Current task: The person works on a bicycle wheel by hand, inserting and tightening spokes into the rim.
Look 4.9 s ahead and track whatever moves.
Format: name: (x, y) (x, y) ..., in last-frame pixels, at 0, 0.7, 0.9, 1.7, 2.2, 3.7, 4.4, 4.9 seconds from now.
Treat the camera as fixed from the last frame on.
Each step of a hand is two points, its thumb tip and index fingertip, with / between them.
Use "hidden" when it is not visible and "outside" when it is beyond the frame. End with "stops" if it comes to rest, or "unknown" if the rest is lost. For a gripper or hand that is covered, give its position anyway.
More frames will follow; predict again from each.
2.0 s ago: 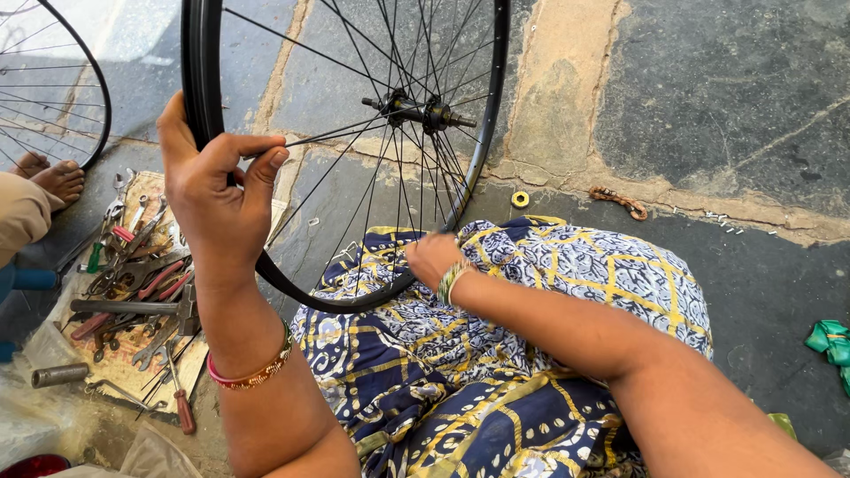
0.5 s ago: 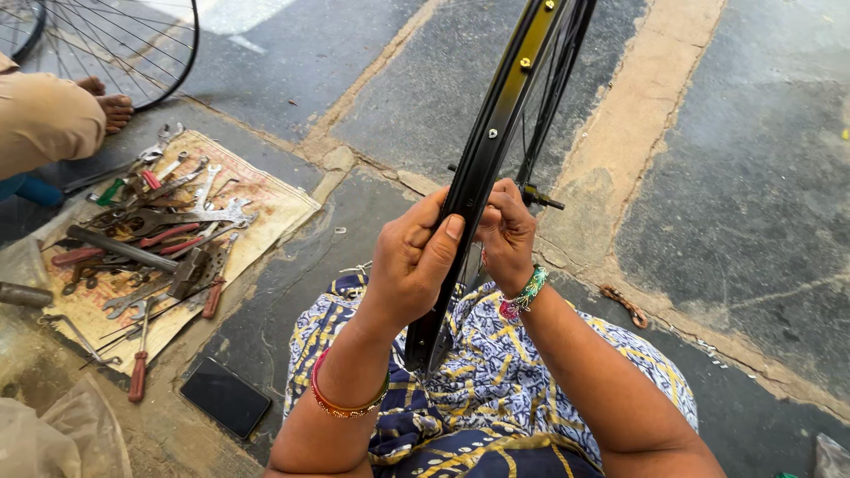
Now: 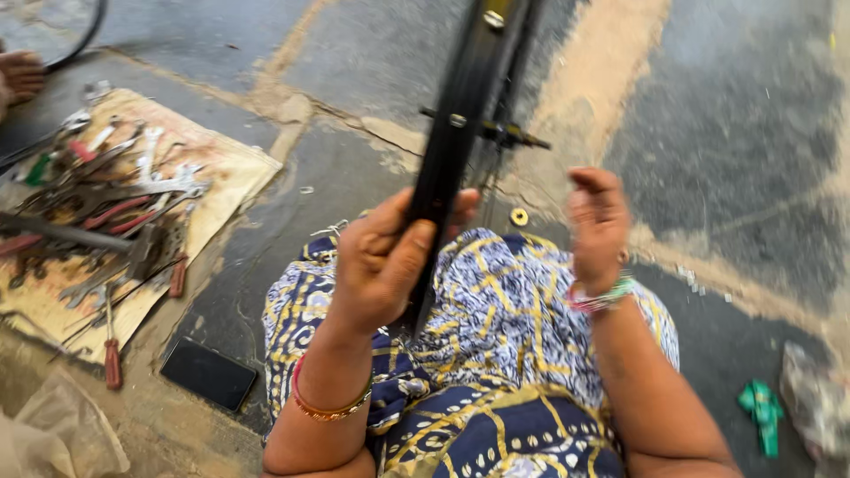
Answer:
black spoked bicycle wheel: (478, 133) hidden hidden (457, 116) (420, 138) (448, 133) stops
small silver spoke nipple: hidden hidden (684, 251) (590, 206) hidden hidden hidden hidden
right hand: (581, 196)/(582, 179) (677, 253)/(680, 247) (691, 258)/(690, 247) (632, 228)/(607, 214) (442, 209)/(357, 166) (394, 256)/(401, 230) (385, 259)/(391, 216) (415, 242)/(393, 202)

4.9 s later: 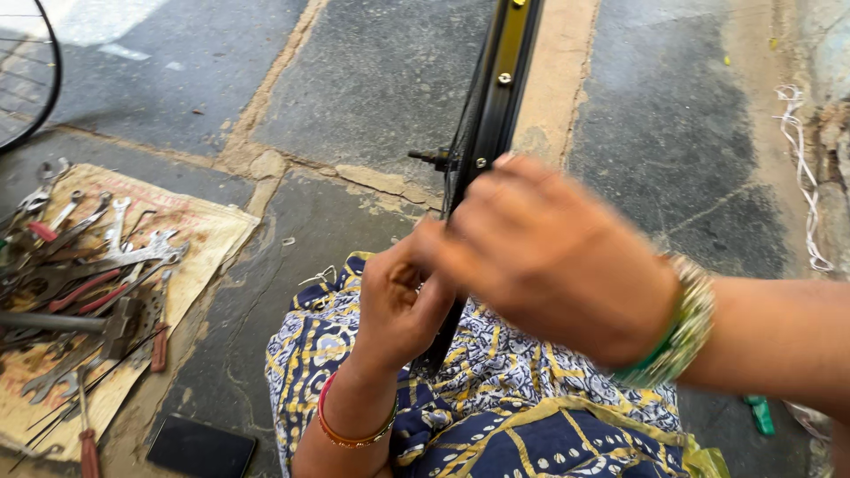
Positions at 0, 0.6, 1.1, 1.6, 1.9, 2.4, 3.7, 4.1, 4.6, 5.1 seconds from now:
black spoked bicycle wheel: (478, 162) (495, 156) (495, 148) (493, 148) (490, 150) (489, 149) (465, 161) (464, 168) (455, 171) (458, 161)
small silver spoke nipple: hidden hidden hidden (463, 232) hidden hidden (441, 275) (443, 275) (444, 249) (438, 244)
left hand: (459, 267)/(459, 247) (459, 234)/(455, 221) (454, 235)/(451, 221) (461, 241)/(460, 224) (454, 245)/(456, 229) (457, 244)/(452, 227) (434, 315)/(435, 289) (434, 320)/(433, 288) (424, 303)/(427, 281) (421, 296)/(426, 271)
right hand: (467, 253)/(447, 220) (473, 230)/(453, 214) (460, 230)/(474, 217) (456, 233)/(465, 224) (464, 239)/(459, 215) (448, 232)/(467, 228) (461, 213)/(447, 195) (456, 204)/(468, 205) (462, 184)/(447, 176) (456, 172)/(464, 162)

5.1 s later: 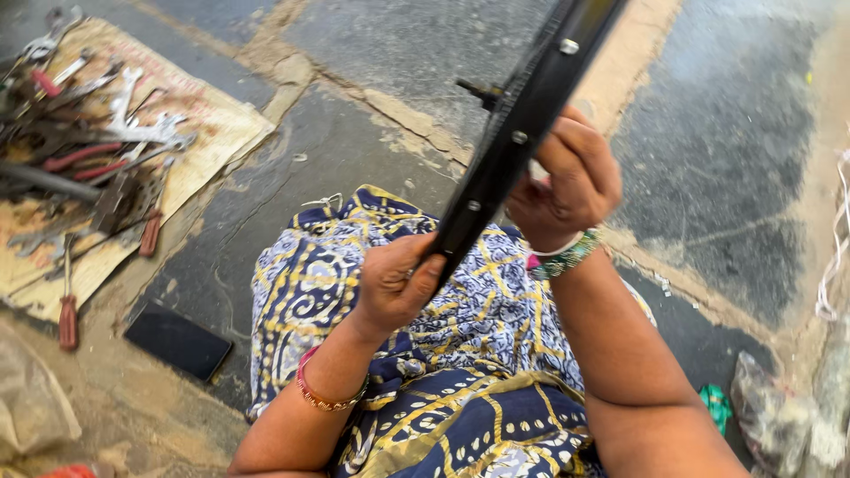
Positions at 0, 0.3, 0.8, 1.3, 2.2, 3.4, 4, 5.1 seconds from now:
black spoked bicycle wheel: (521, 117) (467, 108) (469, 73) (479, 84) (509, 119) (509, 115) (504, 115) (495, 115)
small silver spoke nipple: (474, 206) hidden hidden hidden (533, 113) (524, 114) hidden hidden
small silver spoke nipple: hidden hidden hidden (674, 267) (548, 231) hidden hidden hidden
left hand: (442, 258)/(452, 233) (411, 230)/(412, 221) (344, 198)/(347, 188) unknown
right hand: (517, 128)/(530, 118) (524, 130)/(556, 91) (665, 269)/(671, 261) (671, 268)/(674, 266) (591, 242)/(559, 230) (469, 218)/(440, 175) (479, 209)/(439, 181) (484, 203)/(440, 181)

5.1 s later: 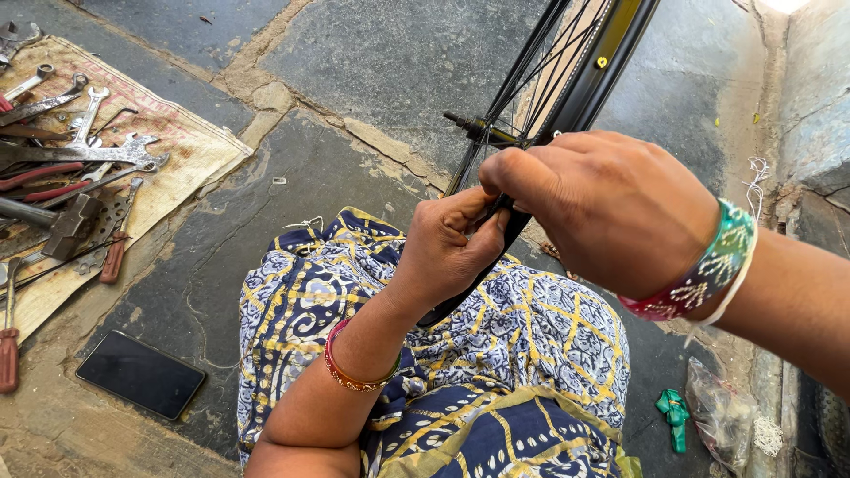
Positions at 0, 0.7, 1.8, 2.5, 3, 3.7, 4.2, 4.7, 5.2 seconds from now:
black spoked bicycle wheel: (538, 130) (546, 137) (476, 134) (481, 133) (492, 134) (540, 118) (550, 124) (555, 118) (556, 110)
small silver spoke nipple: hidden (562, 140) hidden (550, 133) (548, 133) (552, 139) (533, 162) (518, 176) (542, 157)
left hand: (507, 215)/(501, 220) (515, 227)/(509, 219) (508, 214)/(524, 185) (511, 222)/(515, 196) (503, 226)/(511, 183) (498, 238)/(498, 213) (502, 227)/(489, 189) (488, 233)/(496, 215) (493, 227)/(501, 206)
right hand: (536, 203)/(502, 181) (508, 236)/(516, 225) (532, 202)/(535, 181) (513, 230)/(511, 222) (485, 216)/(502, 217) (481, 229)/(503, 218) (551, 198)/(543, 177) (489, 227)/(488, 220) (511, 206)/(513, 198)

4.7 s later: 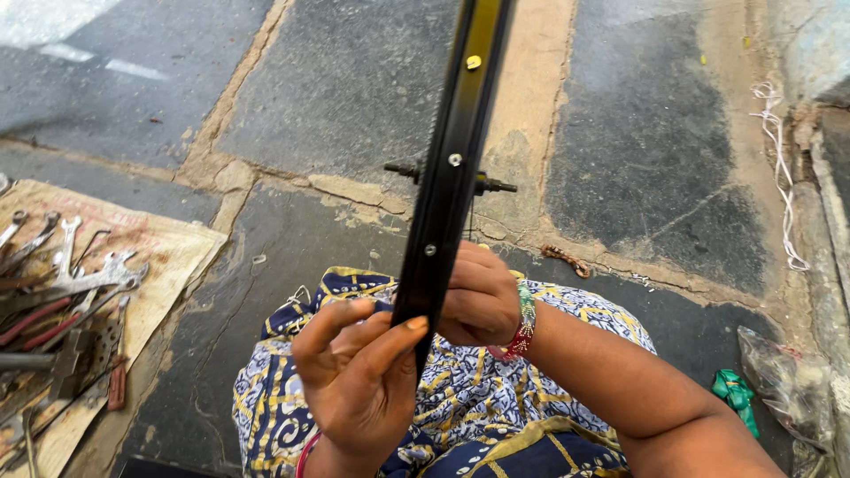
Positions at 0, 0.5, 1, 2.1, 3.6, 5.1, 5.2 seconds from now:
black spoked bicycle wheel: (449, 177) (440, 176) (434, 179) (449, 171) (445, 176) (421, 145) (419, 148)
small silver spoke nipple: (429, 250) (443, 228) (433, 235) (449, 234) (440, 199) hidden hidden
left hand: (411, 326)/(405, 313) (413, 318)/(407, 303) (411, 317)/(403, 301) (417, 323)/(421, 304) (407, 316)/(399, 283) (350, 199)/(295, 158) (349, 191)/(291, 140)
right hand: (419, 308)/(415, 304) (428, 288)/(429, 276) (415, 308)/(422, 293) (408, 299)/(428, 277) (391, 264)/(427, 261) (430, 323)/(444, 306) (431, 309)/(453, 304)

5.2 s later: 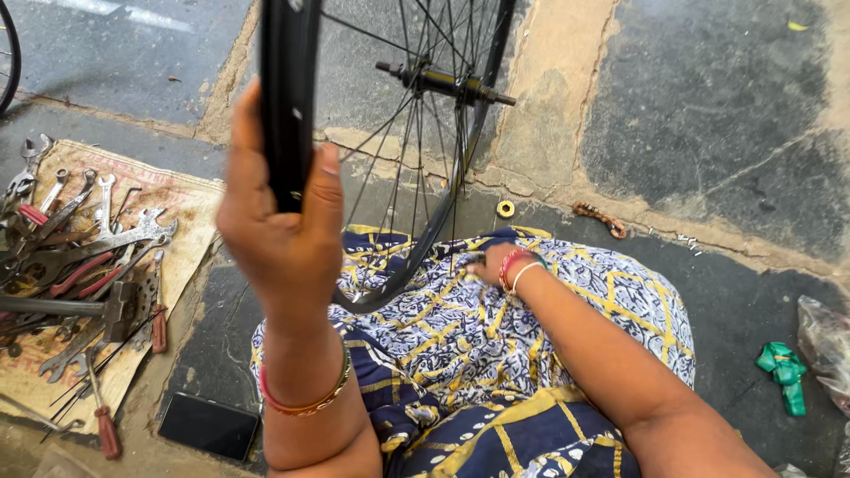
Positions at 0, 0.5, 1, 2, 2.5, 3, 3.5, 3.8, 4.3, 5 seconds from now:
black spoked bicycle wheel: (405, 90) (411, 88) (405, 90) (407, 98) (411, 93) (417, 104) (425, 130) (412, 137) (374, 158) hidden
left hand: (327, 145)/(258, 90) (271, 117)/(201, 57) (333, 156)/(328, 138) (377, 159)/(360, 145) (369, 153)/(351, 141) (360, 147)/(340, 138) (376, 201)/(339, 133) (361, 197)/(375, 153) (350, 212)/(367, 157) unknown
right hand: (468, 272)/(492, 267) (432, 250)/(409, 223) (391, 174)/(375, 94) (440, 139)/(443, 133) (444, 164)/(444, 154) (408, 295)/(402, 303) (431, 140)/(420, 133) (410, 156)/(403, 150) (401, 259)/(401, 229) (675, 191)/(673, 176)

